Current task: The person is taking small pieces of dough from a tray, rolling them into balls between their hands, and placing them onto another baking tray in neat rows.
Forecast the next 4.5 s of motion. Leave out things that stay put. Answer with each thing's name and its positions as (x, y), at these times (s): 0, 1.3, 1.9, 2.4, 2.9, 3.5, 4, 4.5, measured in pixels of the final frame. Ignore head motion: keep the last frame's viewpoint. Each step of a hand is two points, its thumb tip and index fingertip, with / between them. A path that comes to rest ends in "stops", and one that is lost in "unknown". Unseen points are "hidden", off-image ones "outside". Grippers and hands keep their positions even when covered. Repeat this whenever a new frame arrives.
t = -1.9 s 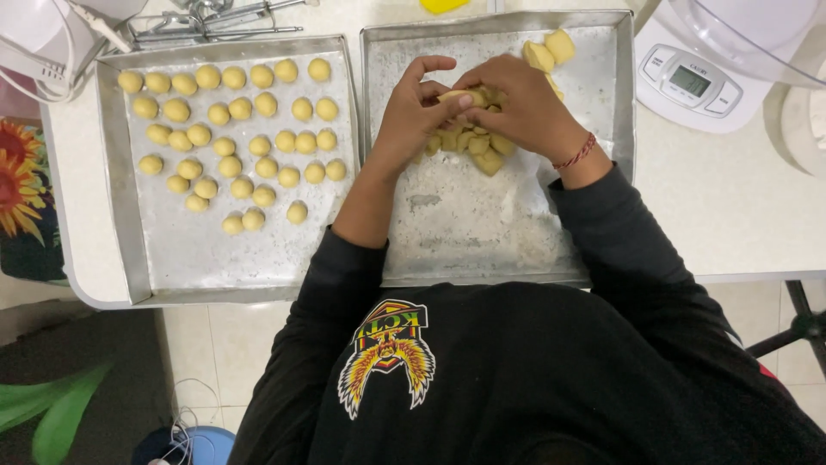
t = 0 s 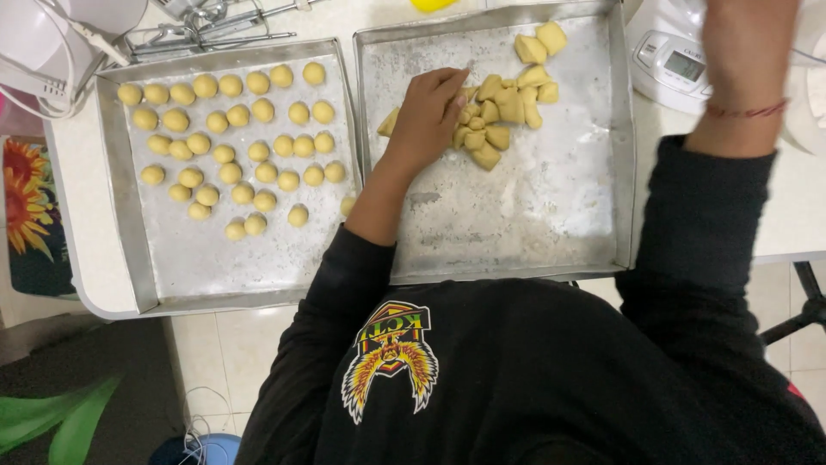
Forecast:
small piece of yellow dough: hidden hidden hidden (470, 98) (476, 103) (515, 102) hidden hidden
left hand: (460, 97)/(466, 70) (483, 124)/(468, 95) (475, 98)/(463, 57) (453, 74)/(459, 76) (467, 88)/(449, 108) (487, 111)/(467, 133) (471, 94)/(445, 116) (471, 94)/(450, 119)
right hand: outside (548, 23)/(542, 36) outside/(559, 3) (450, 96)/(435, 62) (465, 99)/(465, 93) (517, 114)/(507, 116) (613, 42)/(612, 56) (604, 39)/(619, 56)

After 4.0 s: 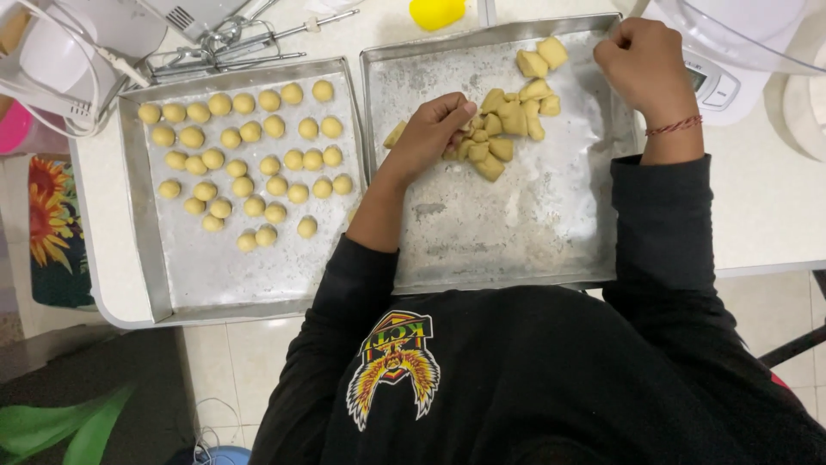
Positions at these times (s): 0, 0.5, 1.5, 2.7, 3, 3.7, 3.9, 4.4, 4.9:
small piece of yellow dough: hidden hidden (562, 33) (467, 96) (463, 95) (452, 92) (449, 91) (441, 94) (433, 97)
left hand: (475, 106)/(449, 128) (474, 107)/(454, 130) (464, 89)/(440, 121) (448, 84)/(474, 116) (438, 83)/(476, 101) (446, 86)/(477, 109) (437, 81)/(460, 99) (438, 83)/(447, 68) (452, 97)/(451, 96)
right hand: (613, 54)/(612, 67) (605, 52)/(619, 68) (551, 27)/(565, 30) (456, 101)/(445, 82) (438, 121)/(429, 89) (456, 100)/(447, 97) (453, 127)/(450, 65) (479, 94)/(477, 90) (482, 96)/(481, 93)

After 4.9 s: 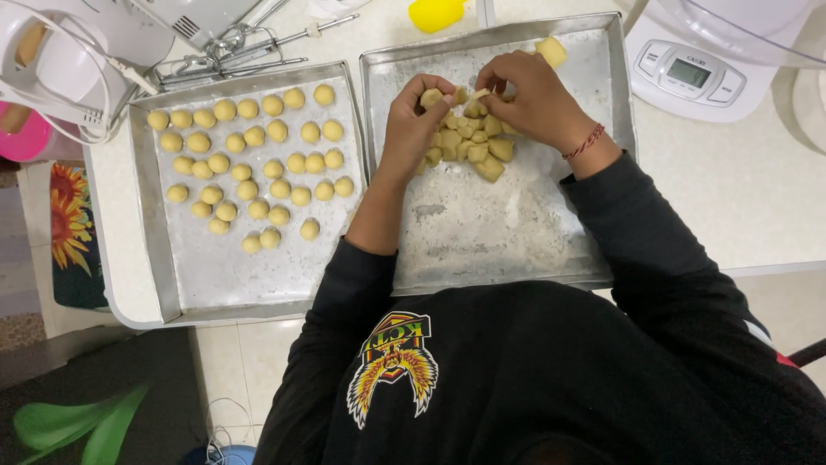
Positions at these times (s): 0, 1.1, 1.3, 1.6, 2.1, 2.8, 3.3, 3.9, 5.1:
small piece of yellow dough: (432, 98) (433, 87) (434, 87) (458, 88) (450, 95) (445, 98) (453, 90) (450, 99) (448, 106)
left hand: (450, 98)/(450, 97) (433, 85)/(444, 73) (435, 85)/(445, 74) (448, 86)/(460, 75) (444, 85)/(463, 80) (453, 97)/(453, 63) (439, 84)/(468, 92) (443, 85)/(461, 119) (438, 84)/(469, 103)
right hand: (482, 96)/(481, 94) (465, 126)/(469, 124) (472, 133)/(474, 133) (468, 89)/(473, 84) (457, 91)/(452, 95) (443, 111)/(441, 72) (450, 107)/(449, 69) (443, 107)/(461, 112) (464, 94)/(450, 100)

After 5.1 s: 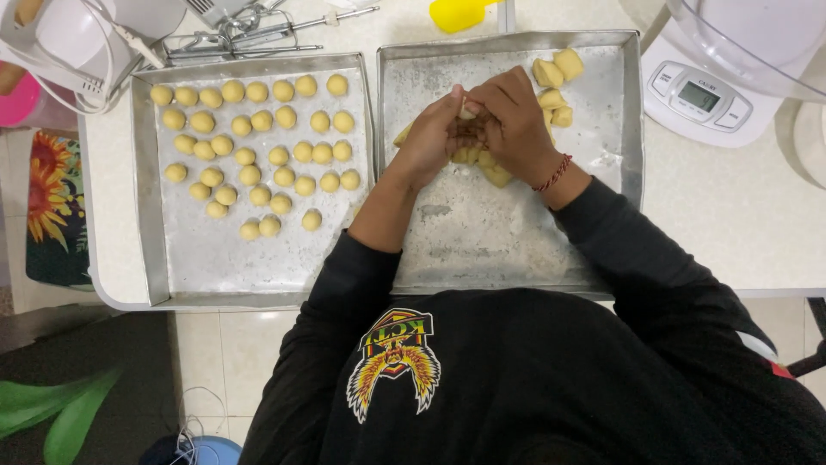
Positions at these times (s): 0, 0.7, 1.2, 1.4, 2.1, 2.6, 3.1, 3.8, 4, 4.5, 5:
left hand: (459, 85)/(487, 107) (462, 81)/(499, 107) (464, 87)/(490, 105) (468, 93)/(475, 112) (464, 83)/(482, 100) (472, 96)/(491, 109) (468, 85)/(494, 106) (470, 93)/(477, 115) (464, 86)/(482, 112) (442, 77)/(482, 88) (458, 79)/(487, 88)
right hand: (485, 98)/(470, 103) (471, 102)/(489, 114) (492, 92)/(485, 103) (469, 105)/(485, 110) (473, 102)/(478, 63) (475, 103)/(480, 85) (483, 93)/(475, 94) (468, 106)/(479, 109) (476, 98)/(482, 108) (484, 88)/(498, 112) (476, 103)/(482, 103)

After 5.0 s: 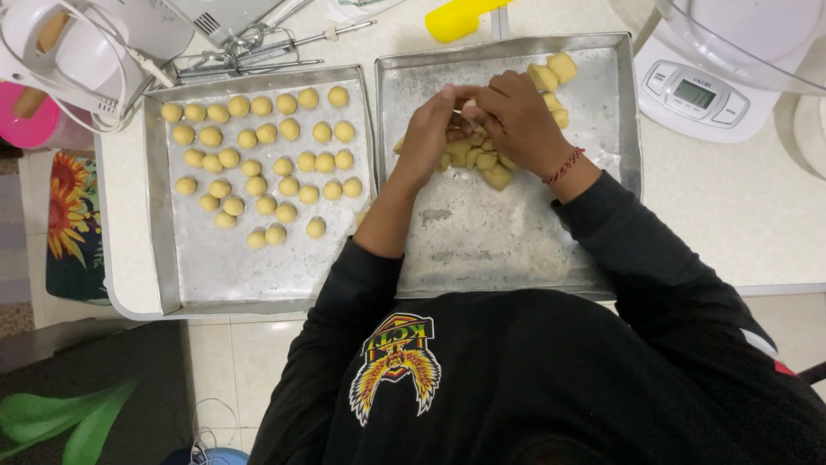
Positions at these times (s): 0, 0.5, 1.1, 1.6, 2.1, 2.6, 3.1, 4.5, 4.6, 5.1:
left hand: (450, 87)/(480, 94) (474, 105)/(479, 95) (478, 110)/(481, 95) (478, 115)/(476, 93) (476, 112)/(472, 92) (476, 111)/(472, 92) (469, 103)/(468, 84) (462, 102)/(473, 119) (463, 98)/(489, 98) (455, 88)/(465, 103)
right hand: (469, 109)/(476, 109) (473, 105)/(497, 117) (477, 100)/(494, 119) (500, 95)/(502, 111) (501, 75)/(502, 109) (493, 85)/(490, 107) (478, 96)/(480, 100) (464, 105)/(474, 95) (473, 103)/(464, 100) (507, 71)/(482, 54)

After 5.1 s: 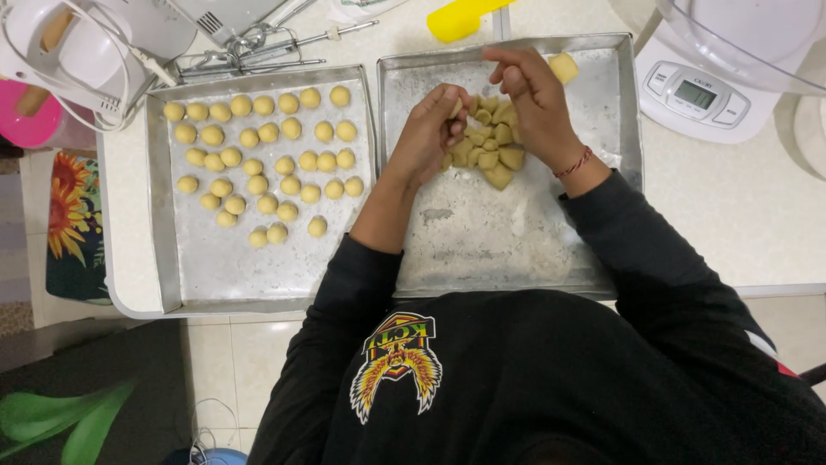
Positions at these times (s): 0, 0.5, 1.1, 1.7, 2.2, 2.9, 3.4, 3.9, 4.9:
left hand: (457, 88)/(466, 103) (448, 86)/(487, 76) (470, 100)/(474, 93) (480, 110)/(475, 97) (472, 105)/(475, 94) (473, 107)/(473, 91) (476, 108)/(479, 94) (479, 110)/(485, 95) (476, 113)/(485, 90)
right hand: (509, 71)/(484, 54) (470, 106)/(494, 115) (505, 78)/(508, 114) (498, 81)/(507, 106) (492, 82)/(506, 108) (505, 73)/(511, 108) (512, 73)/(510, 103) (497, 94)/(498, 115) (479, 89)/(494, 88)

